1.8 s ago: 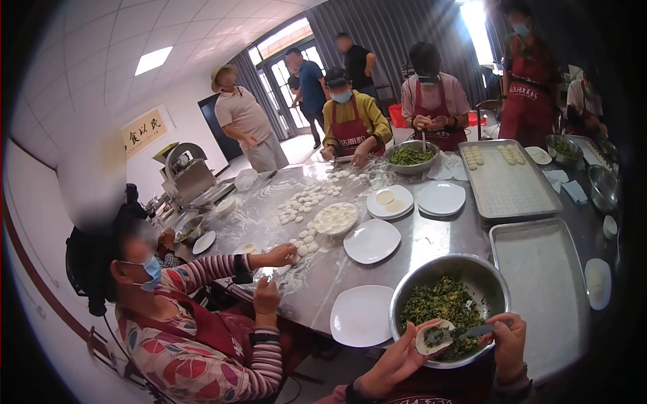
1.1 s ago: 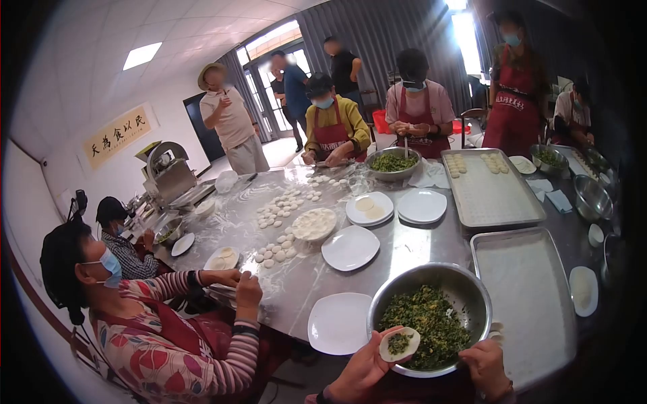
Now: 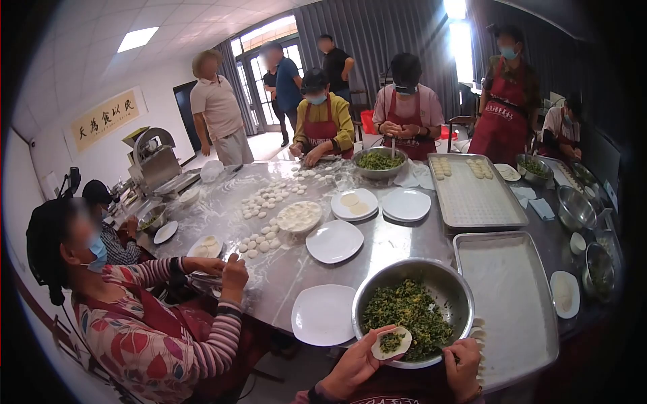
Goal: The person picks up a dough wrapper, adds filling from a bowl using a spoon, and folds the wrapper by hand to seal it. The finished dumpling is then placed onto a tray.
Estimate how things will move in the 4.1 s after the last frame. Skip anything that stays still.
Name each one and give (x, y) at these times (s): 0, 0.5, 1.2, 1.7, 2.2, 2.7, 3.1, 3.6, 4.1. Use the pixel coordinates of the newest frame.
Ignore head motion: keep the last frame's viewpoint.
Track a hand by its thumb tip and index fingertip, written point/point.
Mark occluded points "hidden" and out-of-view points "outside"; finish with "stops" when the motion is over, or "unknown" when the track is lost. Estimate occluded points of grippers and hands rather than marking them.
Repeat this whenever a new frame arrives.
dumpling wrapper with green filling: (391, 342) (391, 343) (389, 344) (390, 344) (390, 344) (390, 344) (391, 346) (389, 358) (397, 372)
flat metal filling spoon: (445, 350) (443, 349) (444, 350) (443, 350) (442, 350) (443, 349) (443, 353) (438, 367) hidden
left hand: (372, 331)/(395, 329) (375, 332)/(396, 330) (374, 334)/(393, 329) (374, 334)/(392, 330) (374, 333)/(393, 330) (374, 333)/(393, 331) (373, 334)/(394, 331) (369, 344)/(392, 342) (389, 368)/(402, 355)
right hand: (447, 353)/(447, 353) (446, 354)/(447, 355) (445, 355)/(447, 356) (444, 356)/(446, 356) (444, 357)/(447, 357) (445, 357)/(448, 356) (443, 362)/(449, 356) (431, 375)/(435, 370) (409, 386)/(407, 382)

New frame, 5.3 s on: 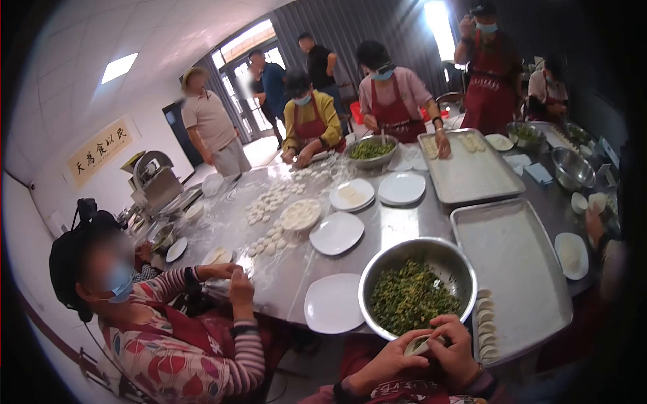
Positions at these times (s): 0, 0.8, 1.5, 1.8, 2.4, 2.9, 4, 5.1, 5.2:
dumpling wrapper with green filling: (420, 346) (413, 337) (409, 332) (412, 332) (407, 338) (408, 346) (404, 344) (407, 347) (409, 347)
left hand: (426, 361)/(432, 333) (414, 352)/(415, 323) (410, 344)/(409, 318) (415, 342)/(415, 320) (412, 348)/(412, 328) (411, 354)/(412, 334) (407, 348)/(410, 331) (409, 353)/(416, 336) (412, 354)/(418, 337)
right hand: (429, 344)/(433, 338) (427, 346)/(427, 336) (421, 340)/(426, 329) (424, 339)/(429, 331) (421, 342)/(425, 333) (421, 348)/(425, 338) (416, 347)/(419, 341) stops

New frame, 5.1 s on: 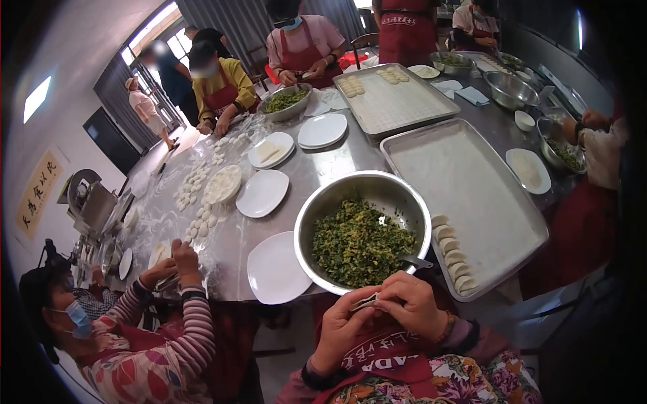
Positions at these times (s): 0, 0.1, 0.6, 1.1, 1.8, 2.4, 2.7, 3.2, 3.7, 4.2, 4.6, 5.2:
dumpling wrapper with green filling: (365, 302) (367, 302) (364, 296) (364, 299) (368, 300) (366, 298) (370, 300) (370, 298) (373, 301) (374, 304) (375, 304) (376, 311)
left hand: (370, 308)/(372, 287) (374, 308)/(374, 287) (364, 301)/(356, 274) (365, 305)/(367, 286) (366, 302)/(368, 284) (360, 298)/(356, 275) (365, 301)/(366, 283) (364, 305)/(361, 278) (370, 307)/(367, 281) (371, 307)/(368, 280) (371, 306)/(367, 280) (372, 308)/(372, 284)
right hand: (377, 304)/(381, 296) (378, 304)/(381, 297) (373, 297)/(376, 290) (371, 297)/(373, 291) (371, 298)/(374, 292) (368, 297)/(371, 289) (369, 296)/(372, 289) (370, 295)/(372, 288) (369, 293)/(373, 286) (370, 295)/(375, 290) (373, 298)/(377, 290) (371, 304)/(373, 297)

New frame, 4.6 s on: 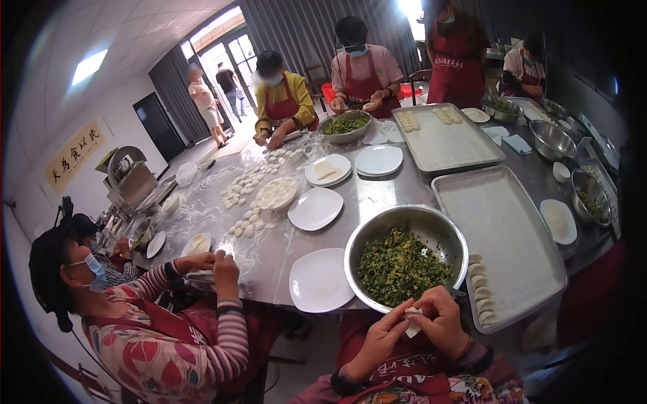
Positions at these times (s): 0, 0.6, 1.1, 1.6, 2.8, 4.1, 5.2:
dumpling wrapper with green filling: (412, 320) (412, 327) (410, 333) (415, 333) (390, 300) (397, 311) hidden
left hand: (408, 323)/(409, 299) (408, 325)/(412, 303) (406, 329)/(402, 300) (407, 330)/(409, 312) (365, 293)/(393, 282) (369, 298)/(404, 294) (384, 304)/(415, 313)
right hand: (413, 314)/(418, 307) (410, 319)/(413, 313) (405, 326)/(399, 316) (405, 329)/(401, 323) (394, 297)/(390, 278) (405, 305)/(397, 294) (399, 331)/(394, 329)

